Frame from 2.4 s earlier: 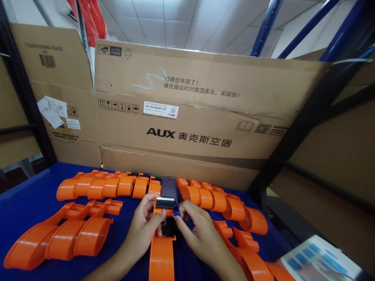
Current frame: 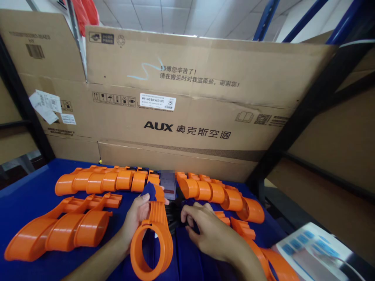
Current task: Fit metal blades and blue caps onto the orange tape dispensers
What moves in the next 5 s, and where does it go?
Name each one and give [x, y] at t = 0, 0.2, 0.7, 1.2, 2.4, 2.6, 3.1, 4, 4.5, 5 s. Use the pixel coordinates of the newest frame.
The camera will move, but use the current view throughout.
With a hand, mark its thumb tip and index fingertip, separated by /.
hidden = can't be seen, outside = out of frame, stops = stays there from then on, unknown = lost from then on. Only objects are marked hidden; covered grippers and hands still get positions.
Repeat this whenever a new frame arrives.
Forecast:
orange tape dispenser: [154, 234] [154, 234] [156, 238] [169, 252] [179, 225] [178, 224] [162, 199] [176, 209] [156, 222] [115, 221]
small blue side cap: [149, 191] [151, 192] [154, 196] [170, 218] [158, 204] [157, 205] [162, 198] [170, 186] hidden hidden
blue plastic guard cover: hidden hidden hidden hidden [179, 203] [179, 202] [178, 210] [188, 193] [175, 209] hidden
left hand: [150, 192]/[164, 198] [151, 194]/[164, 195] [155, 198]/[164, 191] [169, 219]/[175, 204] [162, 206]/[156, 188] [161, 209]/[154, 187] [162, 207]/[155, 186] [167, 229]/[159, 184] [150, 240]/[158, 206] [101, 233]/[127, 208]
right hand: [192, 226]/[186, 224] [191, 221]/[186, 222] [188, 229]/[183, 225] [183, 199]/[184, 196] [182, 208]/[180, 195] [183, 206]/[180, 192] [175, 219]/[175, 192] [186, 201]/[186, 186] [205, 192]/[184, 192] [227, 188]/[201, 194]

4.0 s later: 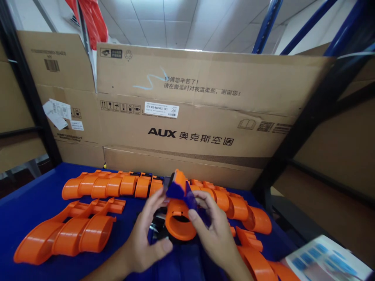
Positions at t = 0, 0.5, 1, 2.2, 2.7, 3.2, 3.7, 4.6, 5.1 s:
orange tape dispenser: [179, 215] [160, 227] [119, 226] stops
orange tape dispenser: [99, 229] [99, 229] [99, 229] hidden [152, 236] [187, 232] [164, 222] [165, 229] [164, 229]
blue plastic guard cover: [191, 199] [179, 215] hidden hidden hidden hidden hidden hidden hidden
left hand: [171, 236]/[163, 190] [154, 246]/[162, 212] [104, 237]/[130, 213] unknown
right hand: [189, 207]/[189, 192] [209, 199]/[188, 198] [231, 195]/[204, 200] [229, 194]/[203, 199] [197, 198]/[188, 190] [202, 191]/[197, 191] [208, 218]/[212, 224] [207, 226]/[212, 229] [211, 230]/[209, 227]

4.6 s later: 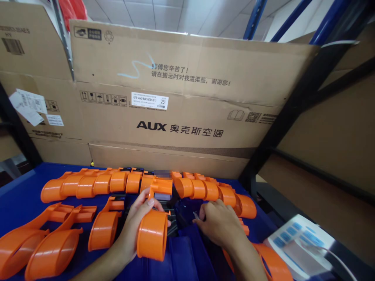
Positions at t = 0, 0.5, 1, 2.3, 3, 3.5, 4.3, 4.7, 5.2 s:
orange tape dispenser: [154, 226] [153, 226] [153, 226] [153, 228] [154, 229] [157, 233] [159, 231] [163, 233] [160, 233]
serrated metal blade: [196, 216] [199, 219] [196, 219] [196, 219] [194, 211] [191, 204] [185, 190] stops
left hand: [155, 197]/[155, 196] [155, 197]/[155, 198] [156, 196]/[155, 195] [156, 198]/[156, 193] [157, 198]/[156, 193] [159, 201]/[161, 191] [157, 198]/[158, 187] [159, 200]/[160, 187] [159, 198]/[162, 189]
right hand: [198, 216]/[203, 219] [202, 220]/[200, 217] [202, 213]/[197, 211] [199, 221]/[198, 219] [197, 204]/[197, 208] [175, 203]/[177, 204] [186, 192]/[187, 188] [190, 188]/[192, 182] [189, 191]/[190, 186]

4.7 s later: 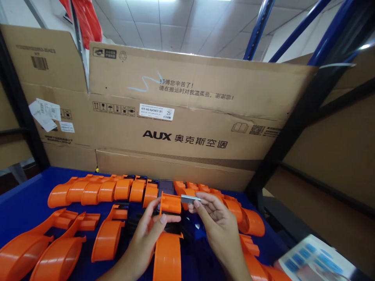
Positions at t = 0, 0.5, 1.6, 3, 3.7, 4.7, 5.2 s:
orange tape dispenser: [168, 246] [164, 246] [161, 247] [162, 245] [163, 242] [155, 248] [157, 250]
serrated metal blade: [190, 199] [190, 200] [167, 193] [167, 193] [166, 193] [163, 194] [166, 197]
black plastic blade holder: hidden hidden hidden hidden [184, 190] [163, 200] [165, 203]
left hand: [164, 211]/[164, 197] [163, 208]/[166, 199] [161, 204]/[157, 193] [161, 206]/[157, 194] [161, 204]/[158, 193] [159, 208]/[155, 198] [162, 208]/[161, 200]
right hand: [195, 200]/[197, 194] [194, 202]/[195, 197] [187, 205]/[185, 194] [183, 208]/[178, 207] [190, 191]/[189, 184] [191, 196]/[188, 199] [193, 215]/[189, 212]

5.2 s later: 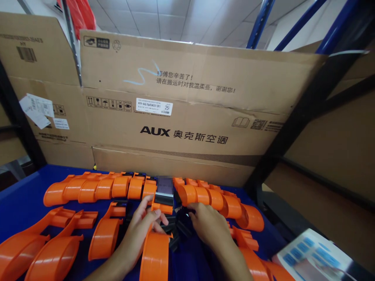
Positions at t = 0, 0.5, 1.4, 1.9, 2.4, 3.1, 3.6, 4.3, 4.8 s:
orange tape dispenser: [156, 248] [157, 249] [157, 244] [158, 245] [159, 246] [159, 246] [159, 256] [151, 252] [152, 254]
small blue side cap: hidden hidden [180, 203] [180, 200] [175, 203] [172, 209] [180, 228] [146, 204] [146, 207]
black plastic blade holder: [164, 201] [165, 202] [164, 199] [163, 201] [161, 202] [161, 203] [170, 217] hidden hidden
left hand: [160, 206]/[159, 198] [161, 207]/[159, 196] [160, 204]/[158, 196] [163, 207]/[161, 197] [163, 204]/[159, 197] [163, 206]/[157, 194] [173, 228]/[171, 199] [150, 204]/[164, 195] [148, 206]/[162, 200]
right hand: [193, 212]/[188, 209] [189, 215]/[182, 206] [182, 201]/[185, 202] [181, 197]/[177, 191] [174, 202]/[181, 205] [172, 214]/[175, 220] [182, 211]/[172, 201] [176, 216]/[178, 222] [176, 241]/[178, 249]

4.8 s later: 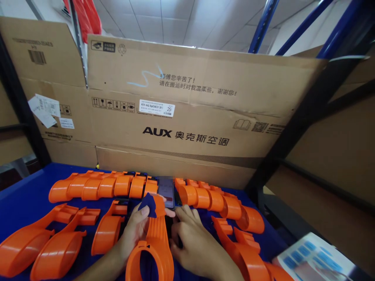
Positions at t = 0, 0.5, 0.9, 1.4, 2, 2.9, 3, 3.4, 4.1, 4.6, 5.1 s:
orange tape dispenser: [152, 250] [152, 249] [161, 254] [155, 241] [160, 241] [169, 226] [169, 226] [156, 202] [154, 202] [166, 224] [68, 216]
small blue side cap: [148, 205] [147, 204] [165, 220] [145, 200] [146, 203] [153, 215] [153, 214] hidden hidden [185, 185] hidden
blue plastic guard cover: hidden hidden hidden [171, 207] [180, 212] [178, 210] [178, 210] [173, 216] [172, 212] [185, 208] hidden
black plastic blade holder: hidden hidden [161, 209] hidden hidden hidden hidden hidden hidden [178, 176] [94, 186]
left hand: [149, 204]/[163, 199] [150, 201]/[162, 199] [168, 220]/[171, 203] [148, 199]/[163, 193] [149, 203]/[165, 192] [152, 215]/[150, 190] [150, 216]/[149, 190] [158, 208]/[155, 192] [154, 210]/[151, 186] [162, 246]/[167, 226] [63, 235]/[70, 209]
right hand: [176, 239]/[178, 247] [177, 226]/[180, 233] [186, 201]/[189, 212] [178, 205]/[171, 197] [180, 201]/[179, 204] [175, 216]/[177, 193] [175, 217]/[177, 193] [170, 226]/[172, 196] [171, 223]/[175, 194] [187, 209]/[182, 193] [207, 193]/[189, 193]

